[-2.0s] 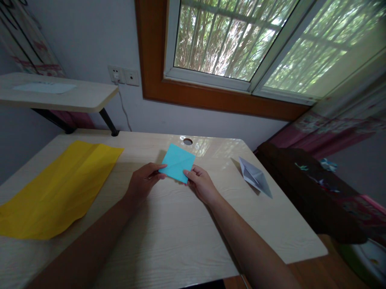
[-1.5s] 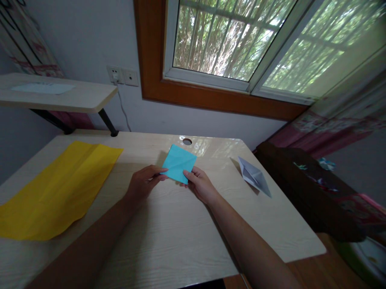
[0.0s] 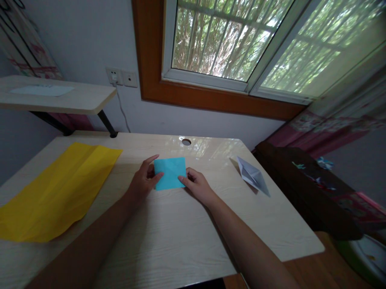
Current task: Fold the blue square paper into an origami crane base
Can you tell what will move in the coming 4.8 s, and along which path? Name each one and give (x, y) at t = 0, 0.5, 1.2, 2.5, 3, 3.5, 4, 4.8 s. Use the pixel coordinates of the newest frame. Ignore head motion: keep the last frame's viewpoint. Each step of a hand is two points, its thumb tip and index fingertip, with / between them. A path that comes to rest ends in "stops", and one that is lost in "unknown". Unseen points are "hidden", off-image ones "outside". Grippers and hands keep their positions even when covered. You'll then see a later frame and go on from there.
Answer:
left hand: (162, 174)/(158, 157) (160, 171)/(157, 163) (162, 173)/(162, 163) (159, 175)/(160, 164) (159, 173)/(160, 163) (158, 170)/(158, 161) (157, 168)/(155, 157) (160, 172)/(156, 156)
right hand: (180, 178)/(182, 181) (182, 173)/(182, 173) (182, 174)/(180, 169) (179, 175)/(177, 170) (180, 174)/(177, 170) (185, 171)/(180, 168) (184, 173)/(180, 167) (175, 187)/(170, 178)

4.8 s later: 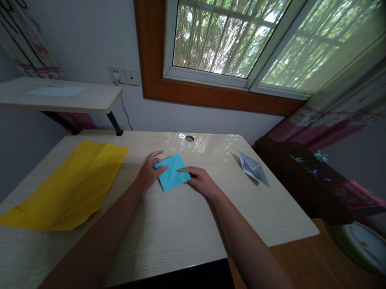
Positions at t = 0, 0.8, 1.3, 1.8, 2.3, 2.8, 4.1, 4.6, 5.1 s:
blue folded origami paper: (172, 172) (175, 167) (173, 167) (171, 164) (172, 164) (172, 166) stops
left hand: (168, 167)/(163, 152) (173, 172)/(161, 150) (167, 172)/(172, 167) (168, 173)/(169, 170) (170, 177)/(169, 168) (170, 179)/(169, 173) (170, 176)/(168, 168) (168, 175)/(166, 165) (168, 175)/(165, 165)
right hand: (183, 180)/(178, 172) (185, 175)/(180, 172) (179, 174)/(178, 173) (175, 165)/(179, 166) (178, 163)/(181, 162) (176, 164)/(180, 165) (176, 165)/(181, 170) (176, 165)/(179, 169) (177, 165)/(180, 163)

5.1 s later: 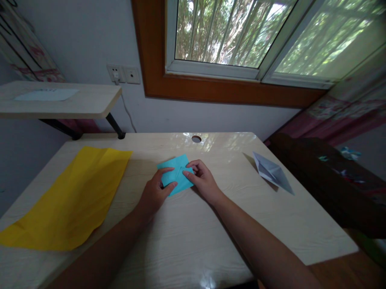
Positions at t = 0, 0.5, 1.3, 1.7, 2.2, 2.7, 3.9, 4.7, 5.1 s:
blue folded origami paper: (177, 174) (178, 174) (178, 175) (177, 173) (179, 174) (180, 171) (184, 188) (185, 185) (184, 184)
left hand: (175, 183)/(171, 171) (176, 183)/(173, 172) (176, 183)/(173, 173) (175, 182)/(173, 173) (177, 185)/(176, 175) (179, 188)/(176, 180) (179, 197)/(182, 197) (182, 202)/(186, 191) (181, 201)/(184, 197)
right hand: (185, 173)/(188, 169) (186, 172)/(189, 167) (186, 171)/(189, 168) (187, 171)/(188, 173) (187, 170)/(190, 173) (189, 168)/(192, 172) (185, 179)/(188, 181) stops

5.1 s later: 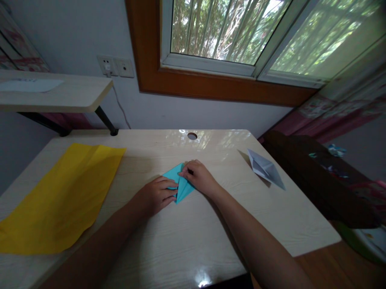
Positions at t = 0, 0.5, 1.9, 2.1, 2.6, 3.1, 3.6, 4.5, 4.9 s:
blue folded origami paper: (180, 181) (178, 181) (171, 171) (171, 171) (171, 171) (179, 178) (182, 185) (182, 184) (178, 176)
left hand: (176, 199)/(180, 194) (173, 196)/(180, 190) (170, 187)/(176, 178) (169, 187)/(177, 178) (170, 187)/(177, 178) (173, 195)/(180, 189) (176, 200)/(181, 195) (176, 200)/(186, 195) (175, 194)/(182, 185)
right hand: (180, 174)/(184, 176) (180, 174)/(185, 175) (183, 167)/(184, 167) (179, 172)/(178, 166) (178, 177)/(176, 167) (184, 178)/(182, 171) (186, 178)/(187, 180) (188, 176)/(187, 179) (187, 169)/(189, 171)

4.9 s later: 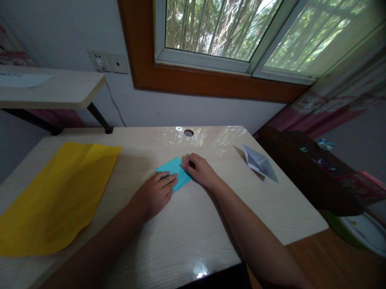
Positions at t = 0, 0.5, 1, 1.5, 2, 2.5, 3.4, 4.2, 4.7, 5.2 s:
blue folded origami paper: (175, 173) (173, 172) (174, 172) (174, 172) (173, 171) (172, 172) (170, 166) stops
left hand: (172, 190)/(179, 182) (173, 188)/(179, 180) (172, 189)/(179, 180) (172, 189)/(179, 181) (175, 192)/(181, 182) (174, 195)/(180, 189) (174, 194)/(179, 181) (172, 193)/(181, 183) (171, 194)/(181, 191) (173, 195)/(180, 192)
right hand: (184, 165)/(186, 167) (178, 175)/(184, 168) (182, 171)/(185, 167) (188, 161)/(190, 161) (178, 168)/(180, 167) (177, 166)/(181, 166) (180, 166)/(186, 162) (178, 164)/(182, 164) (178, 166)/(174, 162) (176, 175)/(174, 163)

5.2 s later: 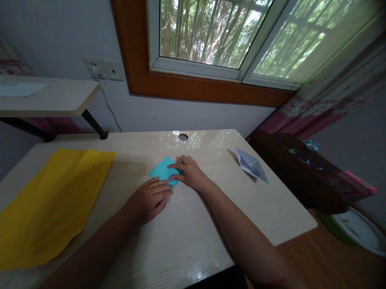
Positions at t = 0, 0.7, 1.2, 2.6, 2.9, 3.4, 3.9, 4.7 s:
left hand: (167, 199)/(175, 196) (167, 198)/(175, 196) (165, 198)/(173, 196) (164, 195)/(172, 189) (166, 194)/(170, 180) (161, 184)/(161, 170) (159, 184)/(161, 177) (159, 184)/(162, 179)
right hand: (171, 179)/(169, 167) (172, 177)/(172, 158) (172, 181)/(171, 158) (178, 177)/(177, 173) (180, 177)/(181, 176) (178, 174)/(180, 173) stops

